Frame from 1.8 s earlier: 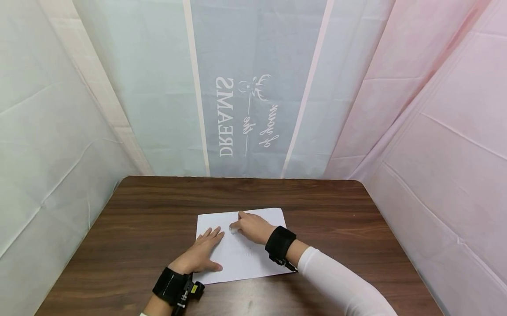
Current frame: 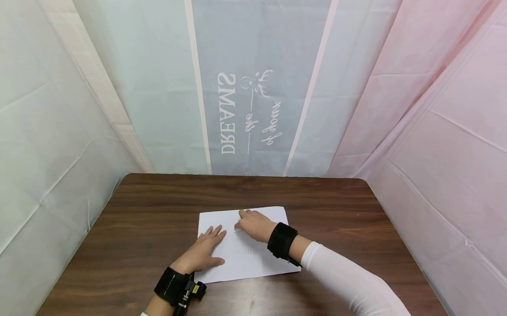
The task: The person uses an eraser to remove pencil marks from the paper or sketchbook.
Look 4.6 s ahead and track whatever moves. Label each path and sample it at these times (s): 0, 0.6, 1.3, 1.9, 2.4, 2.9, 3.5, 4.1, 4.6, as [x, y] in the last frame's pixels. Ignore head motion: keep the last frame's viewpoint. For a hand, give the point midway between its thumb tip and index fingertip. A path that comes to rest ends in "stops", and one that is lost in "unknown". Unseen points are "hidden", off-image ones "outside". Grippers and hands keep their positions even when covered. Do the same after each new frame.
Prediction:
small white eraser: [238, 230] [240, 229] [242, 229] [244, 229] [247, 229] [249, 230] [251, 229] [254, 230] [255, 231]
right hand: [243, 230] [245, 231] [247, 231] [249, 229] [253, 231] [255, 232] [256, 231] [259, 231] [261, 230]

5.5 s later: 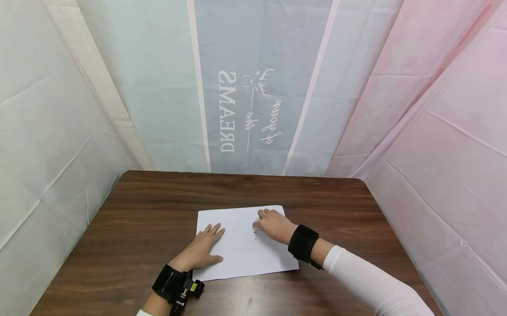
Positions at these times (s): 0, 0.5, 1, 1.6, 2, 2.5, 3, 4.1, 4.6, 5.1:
small white eraser: [256, 228] [255, 228] [254, 226] [252, 229] [241, 231] [233, 232] [230, 232] [235, 233] [238, 233] [243, 233]
right hand: [262, 229] [263, 228] [263, 227] [258, 231] [247, 233] [238, 233] [235, 233] [242, 234] [246, 234] [249, 234]

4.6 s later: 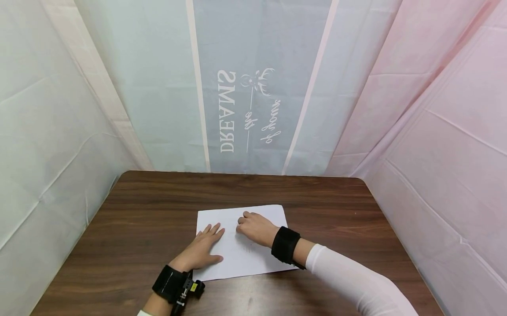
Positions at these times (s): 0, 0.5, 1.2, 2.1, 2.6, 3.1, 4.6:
small white eraser: [238, 233] [242, 233] [247, 233] [252, 232] [257, 232] [260, 231] [234, 234]
right hand: [246, 233] [249, 234] [254, 235] [259, 233] [264, 232] [267, 232] [238, 235]

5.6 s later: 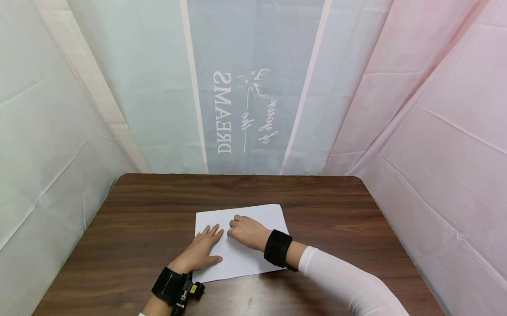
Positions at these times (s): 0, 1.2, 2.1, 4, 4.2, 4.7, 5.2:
small white eraser: [230, 237] [237, 236] [243, 236] [256, 236] [257, 236] [260, 236] [263, 236]
right hand: [236, 237] [244, 237] [250, 236] [264, 237] [265, 237] [268, 236] [269, 236]

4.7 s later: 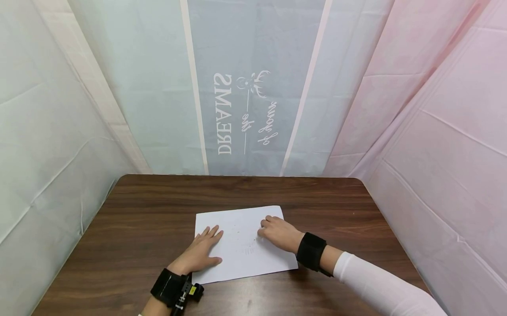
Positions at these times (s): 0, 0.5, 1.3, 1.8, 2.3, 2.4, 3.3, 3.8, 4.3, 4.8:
small white eraser: [260, 237] [262, 237] [262, 236] [263, 236] [259, 235] [256, 236] [231, 244] stops
right hand: [267, 238] [269, 238] [269, 238] [269, 237] [265, 236] [262, 237] [236, 246] [236, 247] stops

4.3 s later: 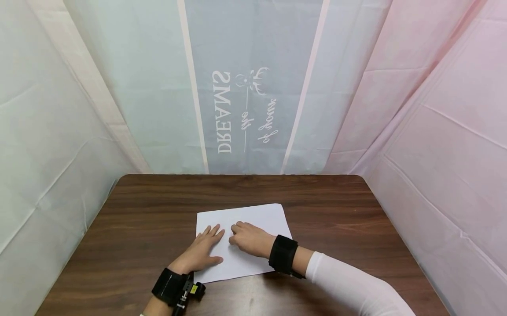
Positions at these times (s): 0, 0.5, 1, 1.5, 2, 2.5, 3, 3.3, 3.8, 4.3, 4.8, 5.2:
small white eraser: [232, 244] [235, 245] [236, 245] [239, 244] [242, 244] [245, 244] [248, 244] [250, 243] [254, 244] [255, 244] [258, 243] [260, 243]
right hand: [237, 246] [241, 246] [244, 246] [246, 246] [250, 246] [253, 246] [256, 246] [258, 246] [262, 246] [264, 245] stops

